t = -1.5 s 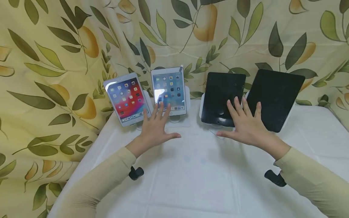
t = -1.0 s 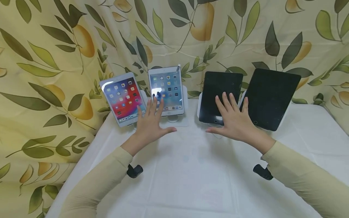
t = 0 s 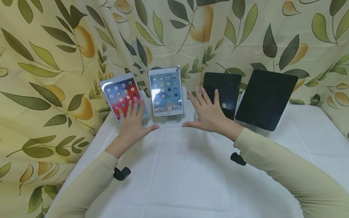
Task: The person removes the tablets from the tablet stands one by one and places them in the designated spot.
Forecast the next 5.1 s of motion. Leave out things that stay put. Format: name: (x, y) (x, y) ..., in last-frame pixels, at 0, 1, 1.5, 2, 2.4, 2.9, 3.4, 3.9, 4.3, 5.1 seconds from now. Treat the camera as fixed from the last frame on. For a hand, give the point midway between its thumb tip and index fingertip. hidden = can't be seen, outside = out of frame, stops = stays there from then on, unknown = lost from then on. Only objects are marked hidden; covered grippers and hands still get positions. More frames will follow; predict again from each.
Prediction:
white tablet with red wallpaper: (124, 99) (124, 99) (124, 99) (124, 99) (124, 100) (125, 100) (125, 101) (124, 103) (127, 102) (137, 110)
left hand: (157, 112) (128, 106) (122, 104) (121, 103) (119, 106) (119, 108) (118, 109) (118, 109) (119, 108) (125, 112)

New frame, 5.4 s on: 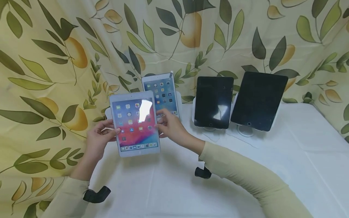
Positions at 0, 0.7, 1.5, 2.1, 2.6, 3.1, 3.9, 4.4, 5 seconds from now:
white tablet with red wallpaper: (136, 124) (140, 141) (142, 152) (141, 154) (138, 158) (138, 162) stops
left hand: (124, 125) (129, 140) (133, 149) (132, 152) (130, 156) (130, 160) (131, 160) (132, 150) (142, 131)
right hand: (161, 120) (164, 137) (166, 149) (163, 151) (161, 156) (161, 161) (161, 160) (163, 153) (166, 135)

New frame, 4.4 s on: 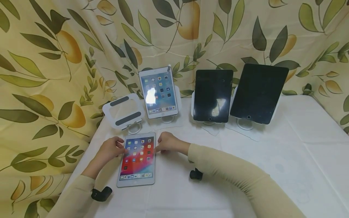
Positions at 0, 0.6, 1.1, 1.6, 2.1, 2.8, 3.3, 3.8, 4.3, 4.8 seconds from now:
left hand: (131, 147) (140, 127) (148, 117) (152, 105) (153, 98) (152, 100) (152, 101) (151, 99) (151, 99) (154, 104)
right hand: (162, 148) (165, 130) (168, 116) (176, 103) (179, 96) (178, 94) (181, 95) (181, 95) (183, 95) (188, 99)

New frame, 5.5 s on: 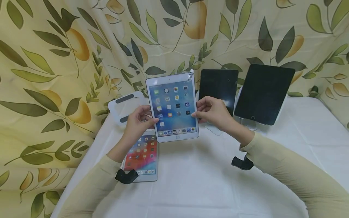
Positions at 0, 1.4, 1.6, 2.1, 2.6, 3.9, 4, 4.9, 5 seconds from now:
white tablet with blue wallpaper: (173, 107) (183, 138) (182, 140) (181, 146) (180, 150) stops
left hand: (162, 113) (173, 139) (172, 141) (171, 146) (171, 150) (178, 132) (181, 130) (194, 105) (195, 105)
right hand: (201, 111) (207, 136) (206, 139) (204, 144) (203, 149) (203, 134) (205, 132) (223, 115) (226, 113)

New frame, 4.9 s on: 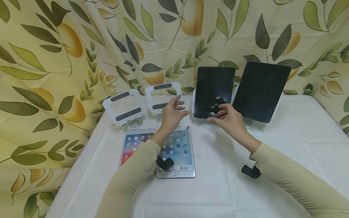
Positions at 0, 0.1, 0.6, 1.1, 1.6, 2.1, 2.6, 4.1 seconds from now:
smaller black tablet: (214, 93) (214, 93) (214, 93) (214, 94) (214, 95) (215, 96) (219, 95) (224, 139)
left hand: (191, 103) (192, 103) (199, 103) (204, 97) (204, 98) (203, 97) (206, 96) (210, 138)
right hand: (220, 113) (222, 111) (234, 101) (234, 95) (235, 94) (235, 96) (241, 96) (250, 137)

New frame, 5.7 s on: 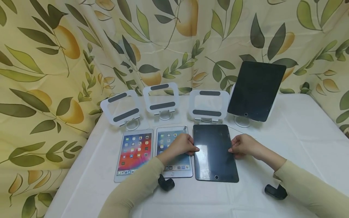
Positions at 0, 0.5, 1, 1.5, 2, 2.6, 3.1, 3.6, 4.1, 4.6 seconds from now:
larger black tablet: (256, 91) (256, 91) (256, 91) (256, 91) (256, 91) (257, 91) (256, 91) (260, 92) (266, 92) (272, 98)
left hand: (202, 147) (202, 146) (203, 139) (214, 129) (232, 104) (248, 88) (247, 90) (247, 93) (248, 88) (252, 95)
right hand: (236, 150) (235, 147) (239, 143) (249, 125) (268, 106) (284, 88) (282, 90) (282, 95) (290, 97) (304, 101)

